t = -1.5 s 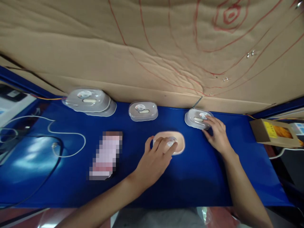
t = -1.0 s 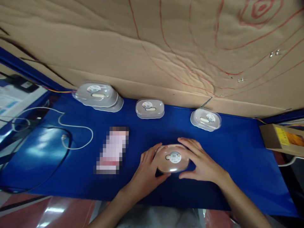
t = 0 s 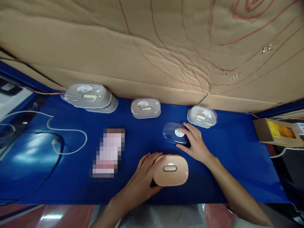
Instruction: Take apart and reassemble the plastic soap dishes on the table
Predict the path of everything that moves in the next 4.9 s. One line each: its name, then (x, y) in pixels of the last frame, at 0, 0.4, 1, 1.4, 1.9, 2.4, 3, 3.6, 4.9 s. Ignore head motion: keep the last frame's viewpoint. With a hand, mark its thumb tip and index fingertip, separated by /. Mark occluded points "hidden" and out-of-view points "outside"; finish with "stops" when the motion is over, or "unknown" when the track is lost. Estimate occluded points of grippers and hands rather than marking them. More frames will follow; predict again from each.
peach soap dish tray: (171, 170) (170, 168) (175, 152) (170, 153) (171, 152) (173, 149) (167, 155) (164, 162) (161, 151)
clear lid with sticker: (175, 133) (177, 131) (177, 131) (177, 131) (177, 131) (177, 131) (177, 131) (177, 131) (162, 150)
cream soap dish base: (170, 168) (170, 166) (167, 181) (169, 188) (170, 181) (168, 171) (167, 157) (165, 161) (161, 150)
left hand: (158, 182)/(166, 158) (163, 183)/(159, 152) (155, 192)/(162, 168) (156, 196)/(166, 182) (163, 190)/(166, 170) (164, 184)/(156, 155) (167, 169)/(151, 142) (148, 149)/(167, 147) (151, 136)/(170, 140)
right hand: (178, 144)/(179, 128) (176, 184)/(167, 155) (177, 167)/(172, 147) (169, 171)/(165, 153) (172, 167)/(167, 155) (177, 162)/(175, 157) (173, 172)/(170, 165) (174, 180)/(167, 169) (172, 165)/(170, 156)

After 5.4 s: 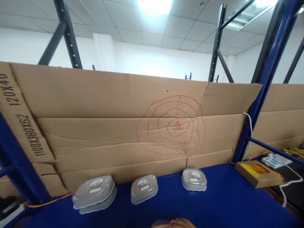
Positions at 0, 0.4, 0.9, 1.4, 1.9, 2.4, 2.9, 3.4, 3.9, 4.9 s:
peach soap dish tray: outside outside outside outside outside outside outside outside (170, 191) (170, 179)
clear lid with sticker: outside outside outside outside outside outside outside outside (170, 189) (169, 177)
cream soap dish base: outside outside outside outside outside outside outside outside (171, 193) (169, 180)
gray soap dish tray: (194, 181) (194, 181) (194, 181) (194, 181) (194, 181) (194, 181) (194, 181) (194, 181) (194, 181) (189, 217)
clear lid with sticker: (194, 178) (194, 178) (194, 178) (194, 178) (194, 178) (194, 178) (194, 178) (194, 178) (194, 178) (189, 214)
cream soap dish base: (194, 181) (194, 181) (194, 181) (194, 181) (194, 181) (194, 181) (194, 181) (194, 181) (194, 181) (189, 219)

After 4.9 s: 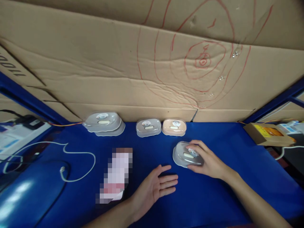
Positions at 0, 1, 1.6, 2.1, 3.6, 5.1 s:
gray soap dish tray: (188, 156) (174, 187) (174, 173) (181, 161) (180, 164) (181, 169)
clear lid with sticker: (189, 154) (177, 145) (179, 143) stops
cream soap dish base: (188, 156) (174, 185) (174, 172) (184, 206) (186, 198) (172, 182)
left hand: (160, 164)/(172, 167) (161, 166)/(177, 174) (164, 189)/(169, 158) outside/(182, 190) (179, 227)/(180, 186) (179, 195)/(163, 159)
right hand: (190, 165)/(187, 148) (182, 160)/(175, 146) (183, 192)/(173, 161) (185, 176)/(179, 156) (180, 186)/(170, 162) (186, 186)/(180, 180)

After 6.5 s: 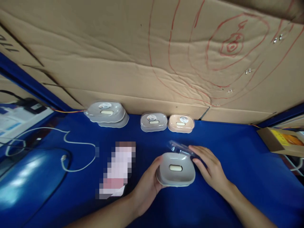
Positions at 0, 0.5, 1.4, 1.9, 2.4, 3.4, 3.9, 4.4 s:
gray soap dish tray: (176, 170) (173, 164) (175, 162) (177, 166) (176, 164) (194, 144) (208, 130) (208, 131)
clear lid with sticker: (183, 149) (174, 161) (175, 159) (177, 164) (177, 161) (195, 141) (209, 128) (208, 129)
cream soap dish base: (176, 168) (172, 164) (175, 161) (177, 166) (176, 163) (194, 144) (209, 131) hidden
left hand: (163, 156)/(172, 157) (161, 153)/(170, 152) (158, 152)/(173, 153) (161, 153)/(167, 150) (160, 152)/(166, 149) (160, 152)/(166, 149) (165, 161)/(173, 161) (169, 168)/(175, 168)
right hand: (193, 160)/(188, 148) (183, 179)/(178, 166) (188, 172)/(183, 161) (180, 184)/(180, 157) (182, 178)/(179, 155) (198, 159)/(201, 140) (209, 140)/(214, 127) (194, 137)/(194, 122)

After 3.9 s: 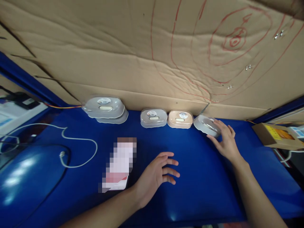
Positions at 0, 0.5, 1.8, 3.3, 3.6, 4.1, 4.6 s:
peach soap dish tray: (180, 120) (180, 120) (175, 157) (186, 144) (185, 143) stops
clear lid with sticker: (181, 118) (181, 118) (182, 129) (179, 123) stops
cream soap dish base: (180, 120) (180, 120) (175, 156) (178, 162) (188, 177) stops
left hand: (166, 155)/(174, 155) (170, 161)/(175, 162) (160, 147)/(171, 147) (174, 164)/(167, 145) (174, 189)/(178, 165) (186, 203)/(179, 177) (168, 173)/(164, 195)
right hand: (207, 135)/(212, 122) (193, 132)/(193, 118) (185, 139)/(185, 128) (187, 154)/(186, 138) (185, 154)/(184, 138) (183, 157)/(180, 142) (199, 151)/(192, 151)

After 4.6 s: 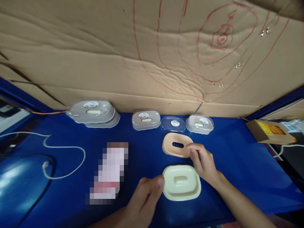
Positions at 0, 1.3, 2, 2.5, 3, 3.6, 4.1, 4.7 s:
peach soap dish tray: (178, 145) (177, 140) (161, 164) (161, 165) (167, 172) (168, 173) (165, 171) (167, 173)
clear lid with sticker: (173, 124) (173, 124) (173, 124) (173, 124) (173, 124) (179, 152) (166, 169) (168, 171)
cream soap dish base: (181, 182) (167, 175) (161, 165) (162, 163) (166, 170) stops
left hand: (161, 178)/(157, 201) (156, 154)/(170, 157) (151, 150)/(166, 151) (150, 151)/(164, 153) (156, 154)/(166, 158) (157, 152)/(171, 159) stops
right hand: (192, 152)/(185, 153) (183, 157)/(177, 147) (172, 178)/(163, 171) (171, 179)/(162, 172) (177, 146)/(176, 131) (181, 168)/(176, 144) (172, 194)/(165, 161) (175, 195)/(165, 159)

